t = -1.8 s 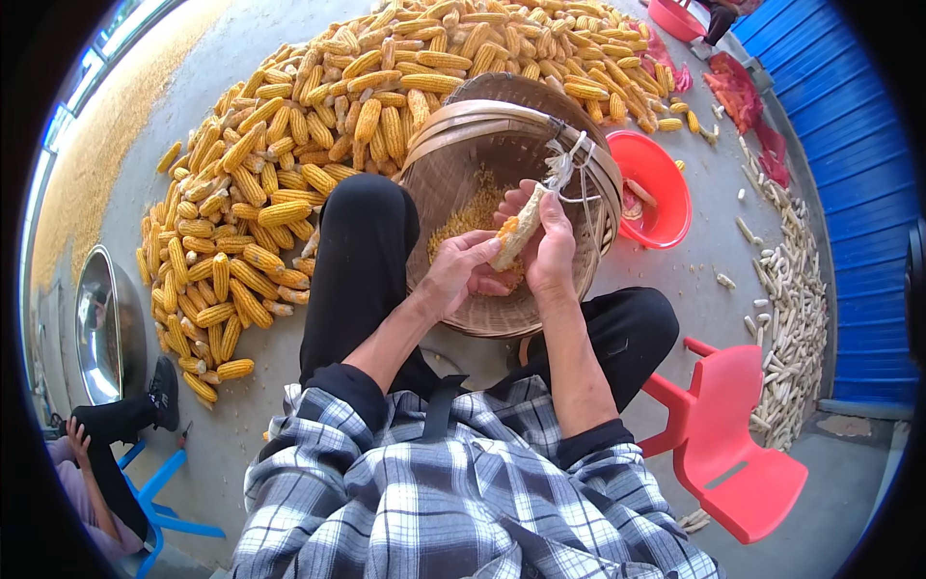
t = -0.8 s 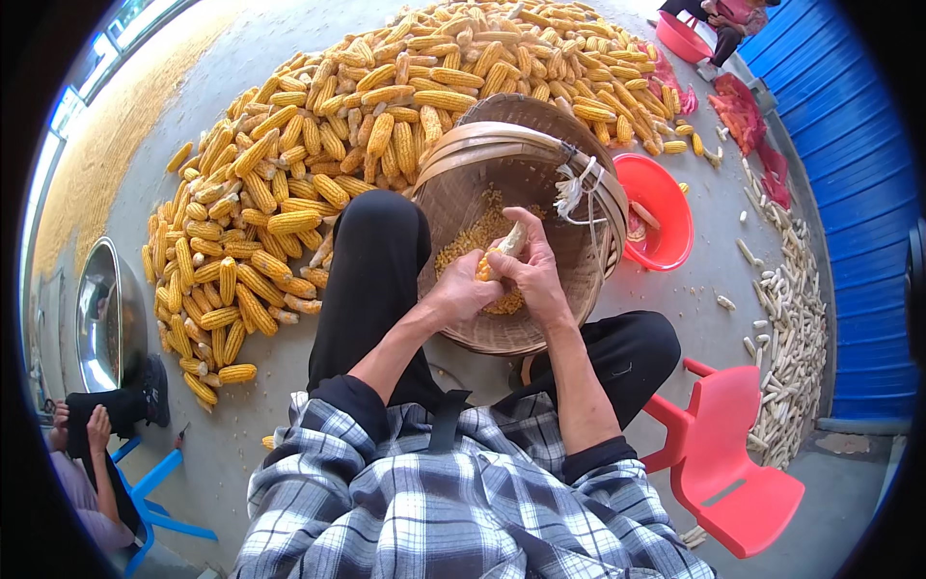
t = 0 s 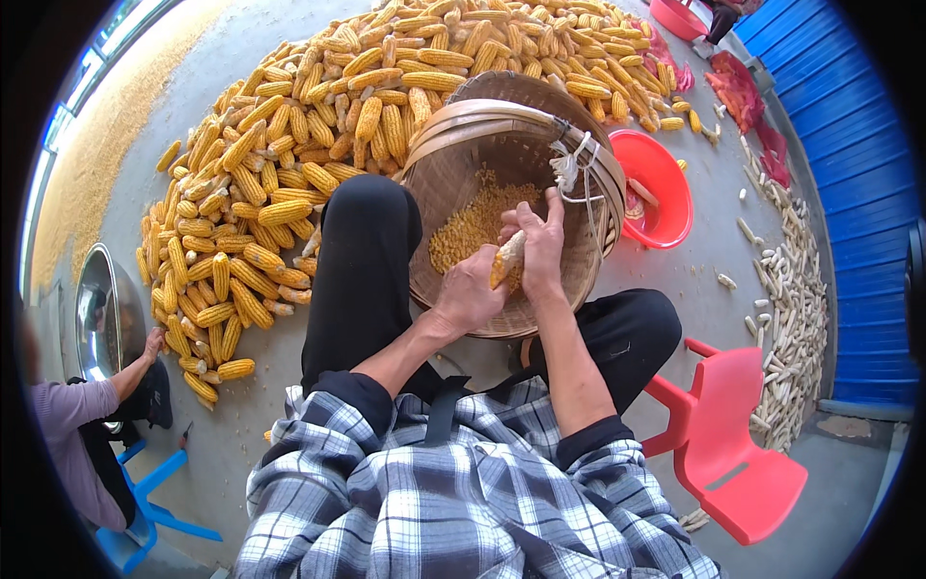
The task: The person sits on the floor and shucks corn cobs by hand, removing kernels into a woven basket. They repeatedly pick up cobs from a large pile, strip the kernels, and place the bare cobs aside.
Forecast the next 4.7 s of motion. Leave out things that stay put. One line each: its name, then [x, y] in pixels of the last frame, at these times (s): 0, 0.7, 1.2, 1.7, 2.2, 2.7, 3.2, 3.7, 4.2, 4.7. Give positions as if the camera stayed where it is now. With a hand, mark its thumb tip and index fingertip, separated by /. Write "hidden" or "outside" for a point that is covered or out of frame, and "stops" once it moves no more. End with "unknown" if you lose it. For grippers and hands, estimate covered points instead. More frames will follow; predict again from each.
partly shelled corn cob: [508, 259] [504, 264] [504, 261] [521, 267] [515, 272] [506, 267] [494, 225] [492, 231] [476, 242] [495, 234]
left hand: [508, 278]/[495, 255] [485, 245]/[503, 268] [482, 240]/[500, 257] [512, 275]/[512, 268] [496, 268]/[507, 267] [492, 265]/[492, 255] [464, 217]/[475, 206] [479, 226]/[487, 212] [473, 245]/[480, 244] [475, 234]/[486, 216]
right hand: [525, 204]/[544, 190] [530, 198]/[527, 197] [537, 199]/[534, 200] [536, 195]/[531, 199] [535, 196]/[528, 199] [520, 201]/[514, 203] [522, 209]/[510, 204] [480, 252]/[477, 240] [485, 262]/[493, 249] [481, 262]/[480, 249]

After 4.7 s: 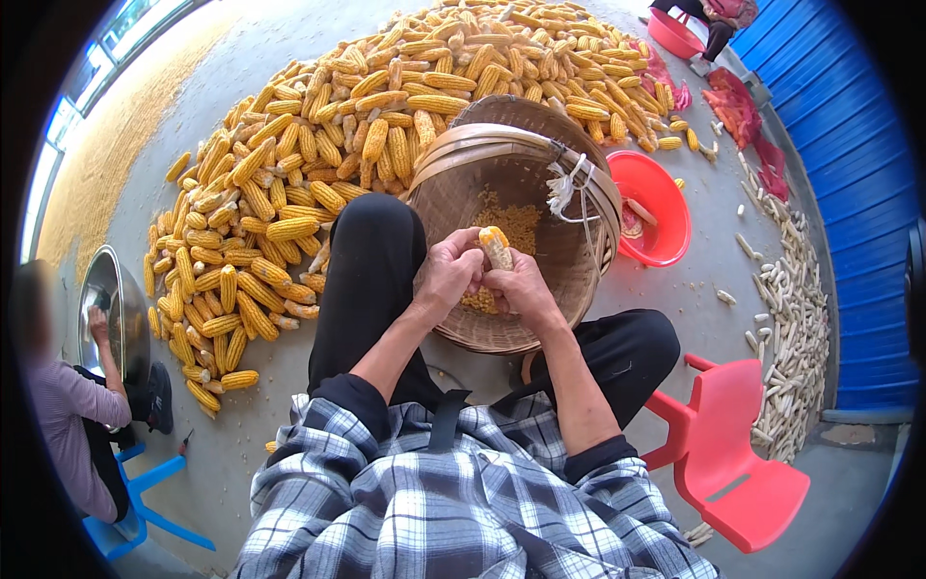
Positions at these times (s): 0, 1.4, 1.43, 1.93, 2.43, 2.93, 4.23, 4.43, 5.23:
partly shelled corn cob: [496, 252] [505, 251] [504, 253] [488, 268] [488, 271] [495, 264] [480, 258] [495, 256] [492, 261]
left hand: [478, 252]/[488, 235] [482, 236]/[485, 232] [484, 238]/[486, 231] [477, 239]/[473, 240] [473, 242]/[472, 247] [481, 252]/[481, 238] [468, 264]/[482, 259] [481, 249]/[493, 243] [479, 256]/[492, 253]
right hand: [483, 278]/[482, 267] [492, 284]/[493, 277] [489, 284]/[491, 278] [478, 301]/[480, 298] [474, 301]/[472, 289] [496, 286]/[499, 269] [485, 279]/[495, 265] [485, 273]/[493, 257] [491, 279]/[495, 262]

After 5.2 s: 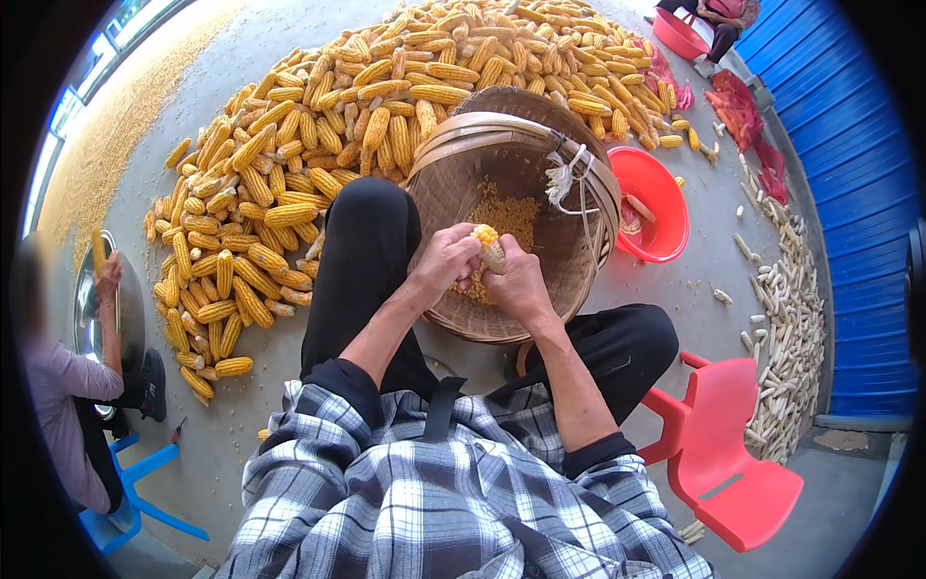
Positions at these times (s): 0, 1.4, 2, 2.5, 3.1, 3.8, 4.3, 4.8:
left hand: [478, 243]/[490, 241] [479, 245]/[492, 241] [490, 246]/[496, 234] [488, 246]/[486, 209] [493, 266]/[494, 227] stops
right hand: [489, 267]/[494, 250] [489, 265]/[503, 251] [489, 260]/[503, 235] [498, 239]/[492, 227] [508, 243]/[493, 243] [509, 245]/[495, 236] [497, 251]/[494, 231] [505, 248]/[493, 243]

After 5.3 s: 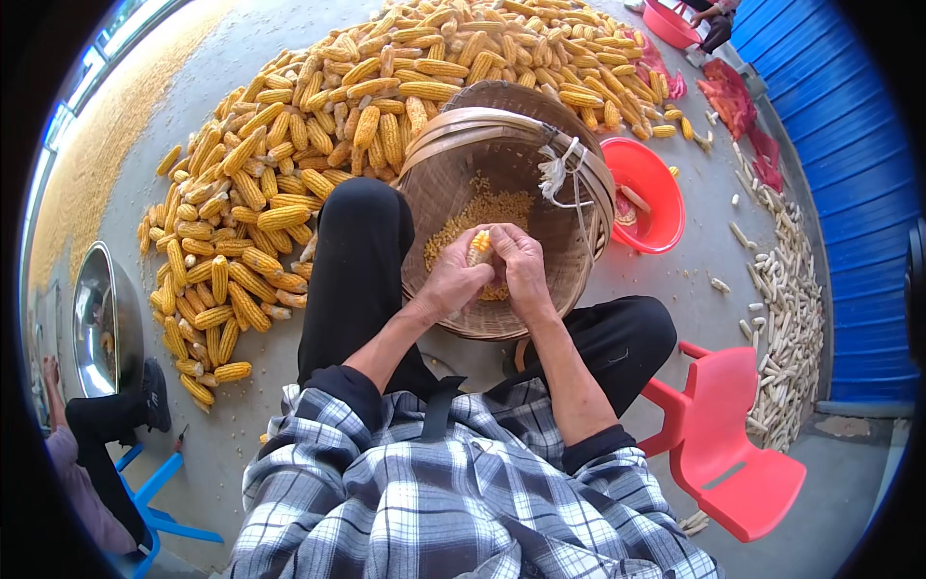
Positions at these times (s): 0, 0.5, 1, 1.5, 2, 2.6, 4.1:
partly shelled corn cob: [479, 249] [483, 246] [481, 250] [486, 246] [486, 252] [489, 248] [731, 263]
left hand: [490, 271]/[496, 237] [491, 263]/[484, 214] [498, 276]/[495, 236] [494, 270]/[483, 227] [497, 272]/[480, 224] [505, 275]/[498, 230] [278, 329]/[269, 335]
right hand: [499, 226]/[484, 238] [502, 221]/[485, 228] [494, 229]/[483, 232] [483, 233]/[481, 233] [498, 223]/[488, 236] [519, 217]/[502, 224] [716, 261]/[728, 258]

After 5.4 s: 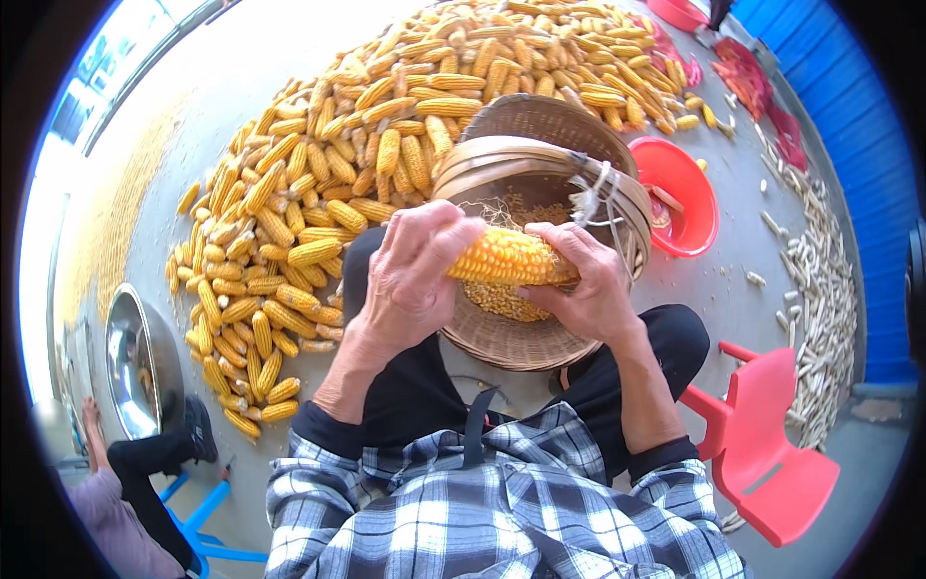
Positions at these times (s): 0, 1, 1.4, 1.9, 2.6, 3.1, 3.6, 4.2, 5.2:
full yellow corn cob: [499, 258] [519, 306] [531, 314] [503, 276] [524, 294] [545, 320] [536, 328] [543, 307] [529, 308]
left hand: [449, 257]/[461, 210] [544, 300]/[543, 258] [556, 303]/[555, 265] [504, 275]/[497, 231] [492, 295]/[491, 263] [498, 322]/[502, 296] [492, 321]/[506, 308] [507, 299]/[506, 273] [509, 284]/[519, 273]
right hand: [524, 291]/[535, 227] [536, 232]/[522, 215] [552, 222]/[531, 229] [498, 288]/[494, 253] [538, 316]/[527, 275] [543, 336]/[532, 307] [542, 346]/[529, 315] [549, 321]/[535, 285] [529, 334]/[521, 299]

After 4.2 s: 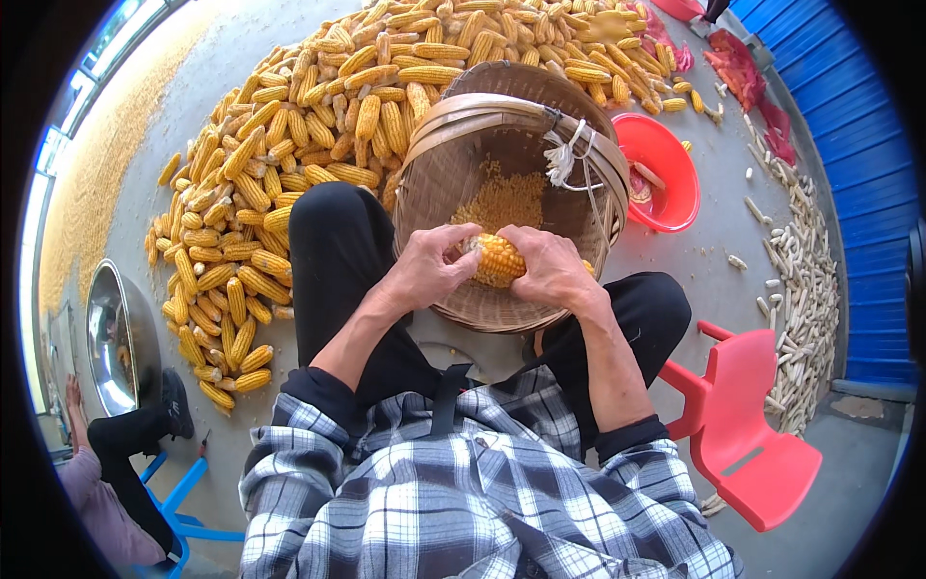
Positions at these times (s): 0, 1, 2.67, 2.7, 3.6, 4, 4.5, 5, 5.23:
full yellow corn cob: [514, 261] [498, 258] [488, 252] [487, 255] [483, 268] [490, 268] stops
left hand: [477, 253]/[477, 229] [478, 235]/[490, 227] [504, 285]/[497, 255] [504, 286]/[498, 259] [501, 295]/[497, 286] [501, 296]/[499, 278] [498, 294]/[494, 278] [508, 293]/[500, 289] [510, 295]/[503, 287]
right hand: [521, 278]/[507, 242] [499, 289]/[492, 255] [513, 192]/[498, 199] [511, 192]/[495, 199] [512, 207]/[494, 202] [512, 203]/[494, 209] [498, 204]/[493, 208] [513, 200]/[500, 203] [521, 195]/[504, 206]

